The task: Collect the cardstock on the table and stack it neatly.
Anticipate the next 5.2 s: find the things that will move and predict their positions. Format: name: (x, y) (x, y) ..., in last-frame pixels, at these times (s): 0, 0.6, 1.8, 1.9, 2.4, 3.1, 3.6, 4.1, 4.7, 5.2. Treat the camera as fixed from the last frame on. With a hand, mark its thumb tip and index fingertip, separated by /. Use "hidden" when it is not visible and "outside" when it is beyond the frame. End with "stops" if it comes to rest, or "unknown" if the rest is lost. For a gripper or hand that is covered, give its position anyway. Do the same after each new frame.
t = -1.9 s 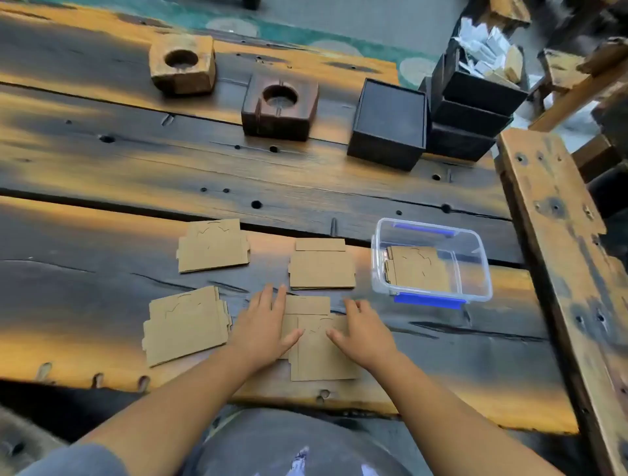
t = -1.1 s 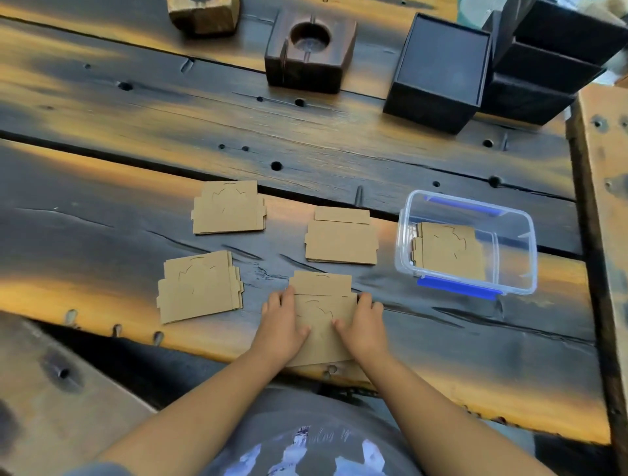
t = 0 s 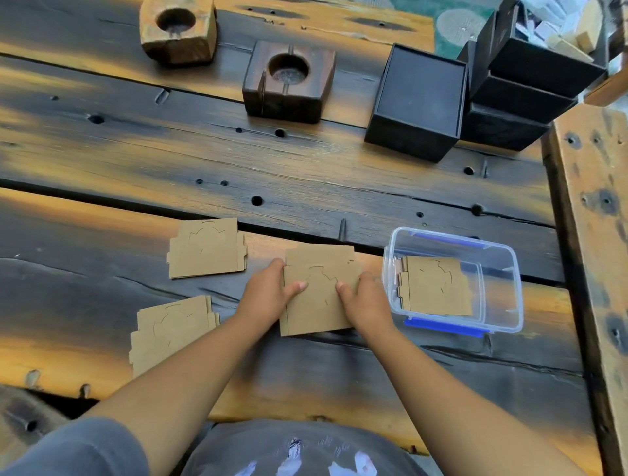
brown die-cut cardstock stack: (319, 292) (328, 283) (237, 284) (217, 277) (202, 253) (205, 248) (203, 249) (196, 241) (206, 239) (208, 237)
left hand: (305, 281)/(288, 273) (316, 267)/(299, 252) (221, 287)/(194, 256) (203, 279)/(179, 253) (187, 248)/(173, 226) (189, 244)/(170, 224) (167, 275)/(161, 269) (159, 266)/(148, 258) (175, 259)/(162, 254) (178, 227)/(163, 233)
right hand: (340, 282)/(353, 286) (344, 273)/(363, 266) (251, 278)/(274, 241) (231, 271)/(254, 238) (213, 245)/(234, 234) (217, 242)/(244, 224) (239, 264)/(242, 262) (235, 260)/(240, 252) (240, 248)/(248, 242) (223, 233)/(249, 230)

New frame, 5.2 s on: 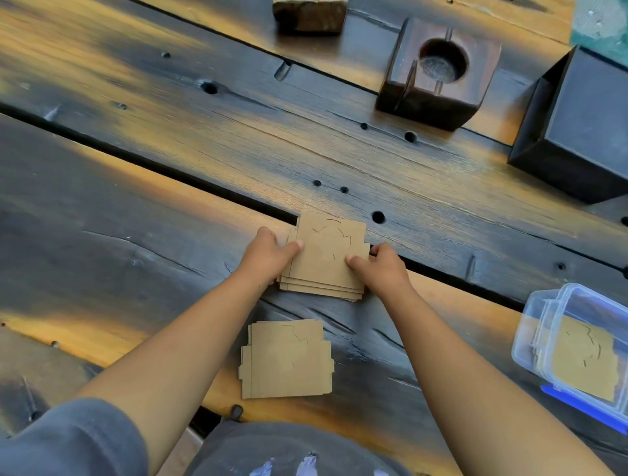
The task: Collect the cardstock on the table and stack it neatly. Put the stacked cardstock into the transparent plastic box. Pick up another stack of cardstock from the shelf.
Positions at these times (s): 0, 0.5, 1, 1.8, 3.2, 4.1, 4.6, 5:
brown die-cut cardstock stack: (328, 254) (312, 276) (290, 354) (296, 358) (615, 356) (619, 368) outside outside
left hand: (301, 240)/(278, 240) (290, 277)/(275, 269) (267, 367)/(251, 354) (279, 370)/(268, 361) (609, 363)/(575, 329) (613, 379)/(583, 334) outside outside
right hand: (347, 254)/(368, 251) (327, 283)/(351, 274) (307, 362)/(329, 348) (312, 366)/(330, 360) outside outside outside outside

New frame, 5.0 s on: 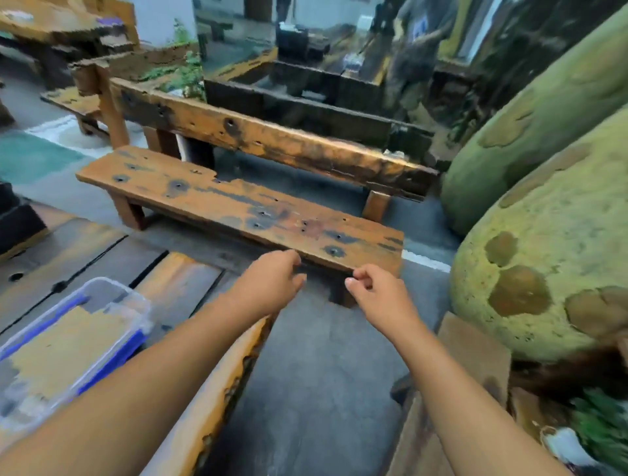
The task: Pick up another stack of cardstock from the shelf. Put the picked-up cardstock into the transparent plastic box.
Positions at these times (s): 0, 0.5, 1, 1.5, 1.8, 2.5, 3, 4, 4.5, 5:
left hand: (307, 270)/(300, 262) outside outside unknown
right hand: (347, 274)/(351, 273) outside unknown

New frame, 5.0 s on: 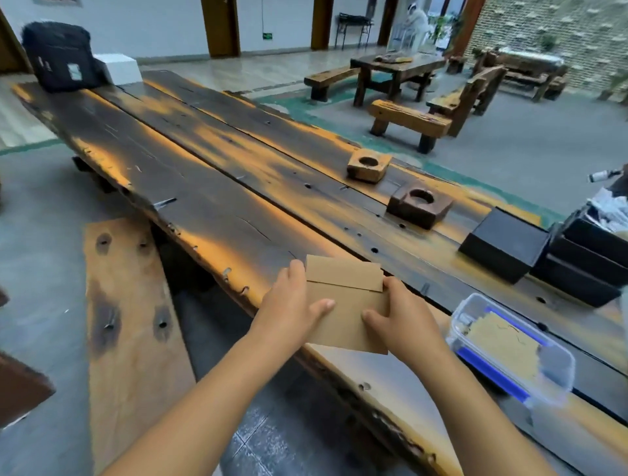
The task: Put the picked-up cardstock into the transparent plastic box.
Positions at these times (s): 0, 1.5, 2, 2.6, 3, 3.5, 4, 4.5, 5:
plain brown folded cardstock stack: (344, 303) (523, 328) (508, 346) (508, 347) (507, 349) (506, 349) (502, 352) stops
left hand: (334, 294)/(307, 277) (510, 317)/(506, 299) (489, 339)/(487, 319) (503, 343)/(484, 321) (503, 348)/(482, 325) (502, 344)/(479, 326) (506, 344)/(487, 334) (504, 347)/(480, 337) (511, 344)/(477, 336)
right hand: (363, 307)/(375, 284) (542, 339)/(554, 332) (525, 363)/(538, 357) (520, 359)/(540, 358) (513, 360)/(539, 358) (512, 357)/(537, 361) (513, 353)/(526, 365) (508, 348)/(520, 364) (509, 345)/(517, 361)

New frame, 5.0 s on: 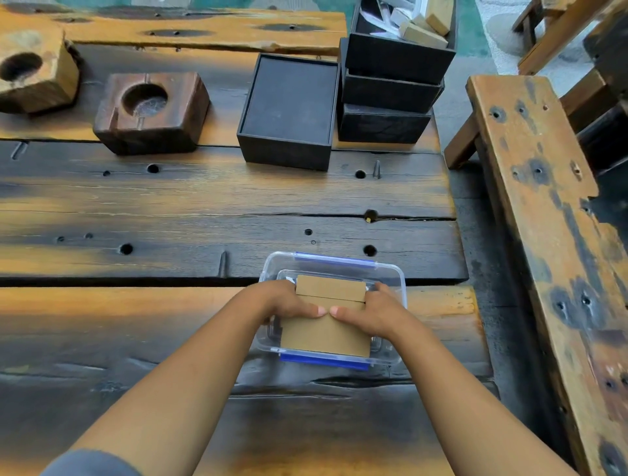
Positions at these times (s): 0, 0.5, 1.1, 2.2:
left hand: (329, 311)/(302, 297) (323, 320)/(298, 306) (322, 327)/(296, 311) (314, 327)/(280, 294)
right hand: (329, 309)/(352, 297) (327, 309)/(359, 300) (326, 303)/(346, 296) (340, 321)/(389, 295)

